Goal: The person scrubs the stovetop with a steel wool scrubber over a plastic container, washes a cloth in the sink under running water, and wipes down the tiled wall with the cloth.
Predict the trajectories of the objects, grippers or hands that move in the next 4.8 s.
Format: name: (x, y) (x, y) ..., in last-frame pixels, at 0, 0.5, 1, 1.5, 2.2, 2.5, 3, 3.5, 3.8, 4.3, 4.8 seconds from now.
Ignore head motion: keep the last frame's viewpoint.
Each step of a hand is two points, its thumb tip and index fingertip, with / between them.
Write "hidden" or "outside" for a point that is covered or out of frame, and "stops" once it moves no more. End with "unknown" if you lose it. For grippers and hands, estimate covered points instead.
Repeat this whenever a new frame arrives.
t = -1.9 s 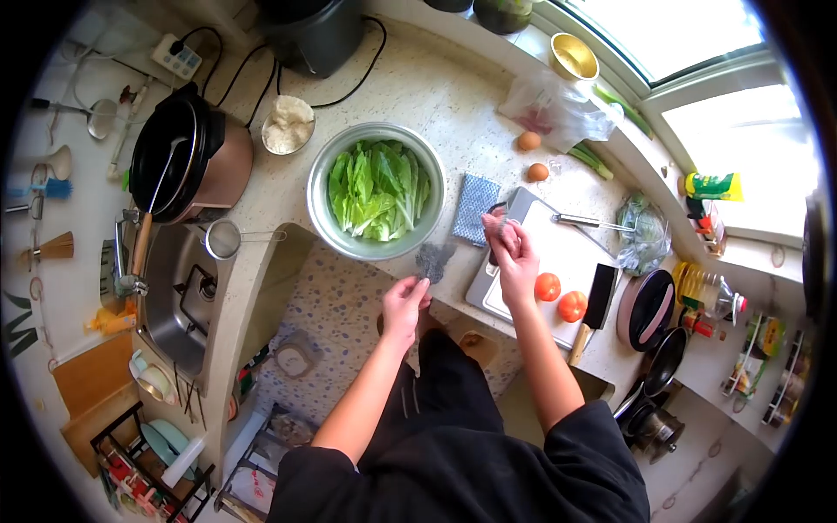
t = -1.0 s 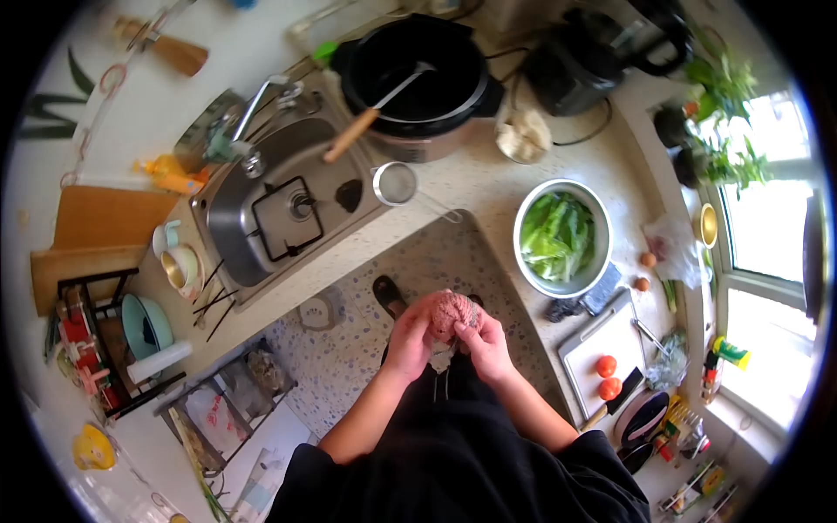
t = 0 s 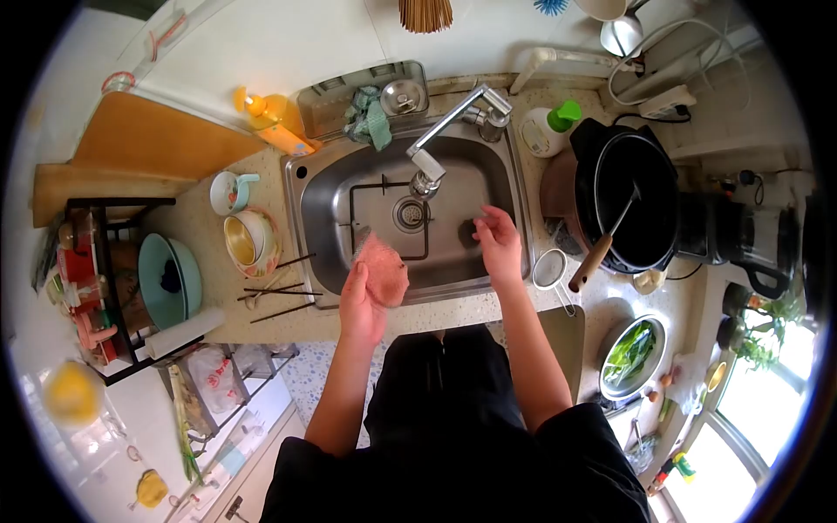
pink cleaning cloth: (383, 271) (414, 217) (409, 199) (398, 203) (392, 214) (388, 217) (383, 213) (391, 215) (393, 214) (402, 211) (411, 211)
chrome faucet handle: (490, 118) (485, 108) (464, 104) stops
left hand: (358, 264)/(374, 247) (375, 216)/(393, 203) (384, 188)/(402, 178) (377, 190)/(394, 181) (361, 202)/(380, 191) (356, 204)/(377, 193) (353, 198)/(376, 185) (363, 200)/(388, 189) (365, 199)/(388, 188) (376, 197)/(398, 188) (403, 194)/(412, 190)
right hand: (477, 221)/(482, 206) (462, 152)/(483, 120) (454, 142)/(469, 114) (411, 207)/(417, 200) (415, 198)/(412, 201) (408, 203)/(410, 205) (397, 200)/(395, 196) (409, 196)/(408, 196) (409, 198)/(408, 199) (422, 206)/(423, 203) (432, 206)/(430, 201)

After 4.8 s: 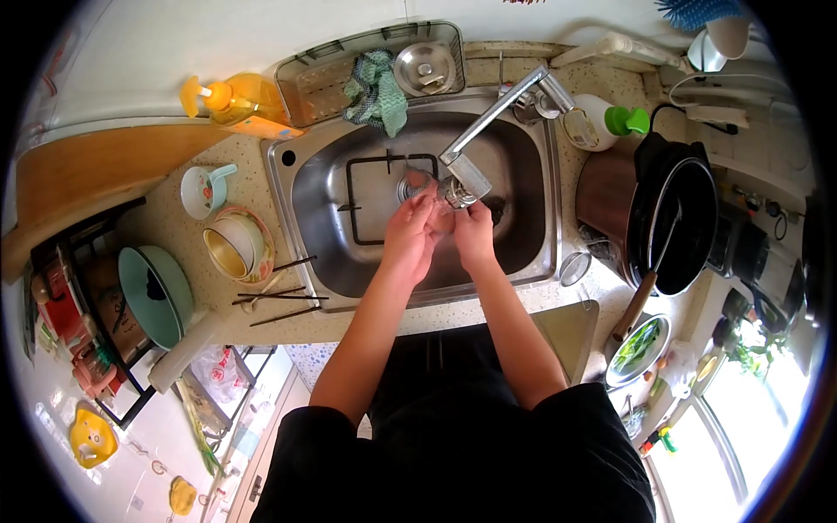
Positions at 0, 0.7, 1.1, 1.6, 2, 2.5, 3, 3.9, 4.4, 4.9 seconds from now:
pink cleaning cloth: (432, 209) (454, 220) (435, 207) (440, 209) (461, 211) (468, 211) (470, 213) (468, 211) (439, 203) (435, 199)
left hand: (425, 195)/(433, 186) (448, 191)/(453, 187) (434, 212)/(432, 196) (437, 219)/(430, 203) (441, 218)/(438, 205) (433, 204)/(442, 205) (435, 202)/(442, 209) (425, 199)/(435, 189) (414, 179)/(441, 173) (408, 173)/(418, 168)
right hand: (455, 200)/(451, 191) (472, 201)/(458, 194) (448, 205)/(438, 198) (465, 202)/(451, 194) (493, 202)/(484, 200) (499, 205)/(489, 205) (501, 208)/(496, 206) (498, 206)/(495, 201) (460, 210)/(460, 194) (441, 196)/(436, 182)

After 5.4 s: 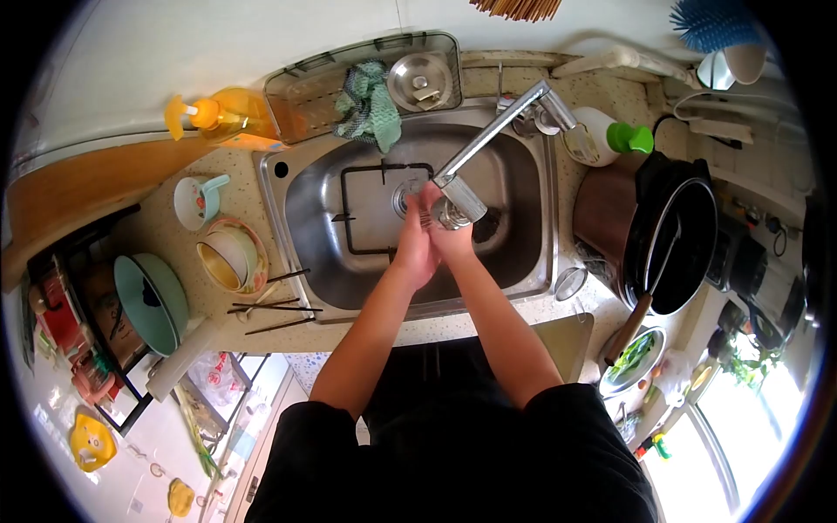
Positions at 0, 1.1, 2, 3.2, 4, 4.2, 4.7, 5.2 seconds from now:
pink cleaning cloth: (429, 209) (431, 213) (417, 234) (415, 243) (378, 267) (382, 273) (471, 329) (543, 456)
left hand: (408, 197)/(443, 194) (424, 187)/(444, 184) (407, 202)/(415, 228) (341, 278)/(366, 269) (368, 233)/(385, 250) (376, 229)/(381, 267) (457, 298)/(484, 298) (542, 454)/(549, 445)
right hand: (418, 197)/(423, 187) (465, 144)/(471, 110) (471, 227)/(473, 208) (407, 233)/(416, 242) (371, 306)/(386, 257) (390, 320)/(408, 275) (459, 349)/(487, 330) (548, 460)/(549, 451)

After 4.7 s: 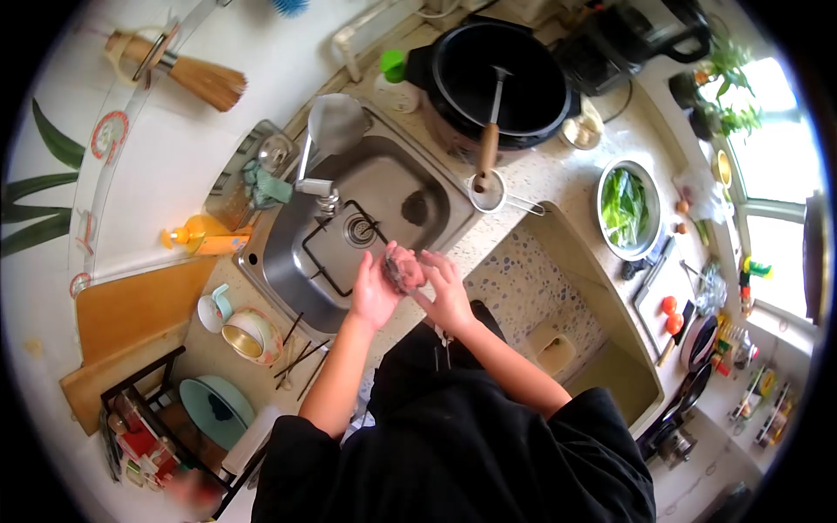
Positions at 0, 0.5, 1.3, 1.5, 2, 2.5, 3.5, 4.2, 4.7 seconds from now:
pink cleaning cloth: (404, 269) (592, 352) (616, 414) (613, 425) (584, 480) (561, 519) outside outside outside
left hand: (365, 250)/(397, 242) (581, 346)/(583, 334) (630, 388)/(630, 385) (631, 393)/(638, 377) (587, 470)/(598, 468) (579, 516)/(577, 512) outside outside outside
right hand: (415, 295)/(417, 263) (606, 354)/(598, 344) (628, 423)/(623, 417) (615, 445)/(618, 442) (564, 496)/(579, 491) outside (618, 519)/(622, 519) outside outside

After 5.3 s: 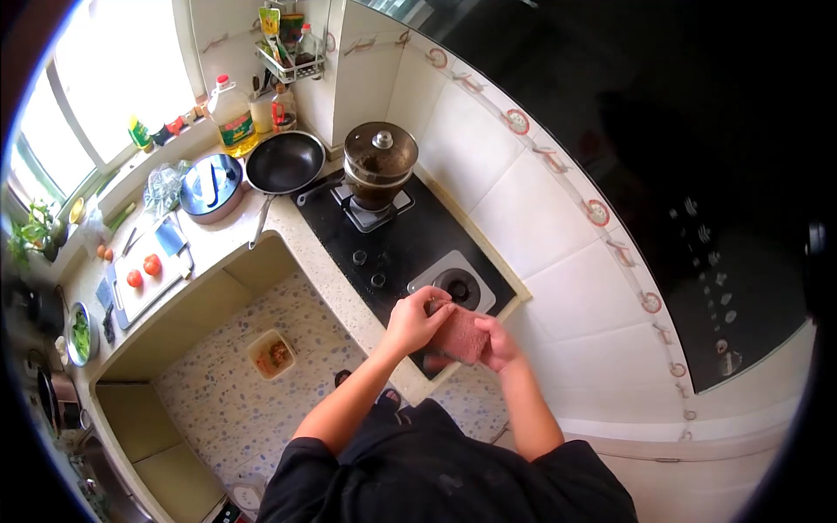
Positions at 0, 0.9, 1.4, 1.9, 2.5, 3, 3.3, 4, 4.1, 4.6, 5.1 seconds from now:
pink cleaning cloth: (459, 335) (605, 152) (643, 198) (574, 103) (641, 175) (603, 125) (647, 185) (633, 164) (647, 185) (594, 122) (663, 212)
left hand: (450, 306)/(445, 296) (433, 305)/(436, 302) (453, 296)/(457, 292) (451, 290)/(455, 287) (470, 289)/(473, 285) (470, 293)/(474, 290) (467, 291)/(471, 287) (472, 297)/(475, 293) (472, 297)/(476, 294) (469, 296)/(473, 293) (479, 295)/(483, 292)
right hand: (477, 320)/(462, 313) (573, 163)/(581, 143) (615, 207)/(613, 182) (560, 125)/(547, 102) (625, 197)/(615, 168) (593, 148)/(580, 120) (633, 203)/(627, 172) (623, 187)/(618, 156) (634, 204)/(631, 172) (588, 147)/(582, 115) (651, 228)/(657, 204)

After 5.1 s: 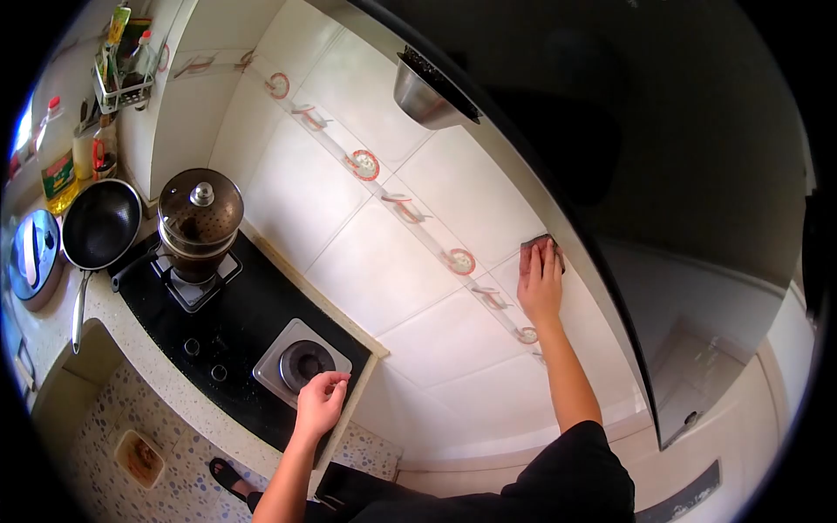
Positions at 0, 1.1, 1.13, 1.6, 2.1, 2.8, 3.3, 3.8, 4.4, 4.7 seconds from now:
pink cleaning cloth: (541, 254) (514, 239) (505, 231) (447, 145) (438, 136) (493, 229) (398, 151) (532, 318) (348, 184) (373, 223)
left hand: (344, 383)/(346, 377) (344, 385)/(346, 379) (344, 385)/(346, 379) (335, 387)/(337, 381) (316, 385)/(319, 379) (311, 382)/(313, 377) (329, 384)/(330, 379) (336, 391)/(338, 385) (335, 396)/(336, 390) (341, 397)/(343, 392)
right hand: (527, 271)/(534, 246) (497, 257)/(507, 227) (489, 251)/(499, 218) (435, 174)/(434, 139) (426, 165)/(426, 126) (483, 249)/(473, 221) (388, 181)/(378, 155) (518, 327)/(515, 313) (342, 207)/(331, 188) (368, 243)/(356, 227)

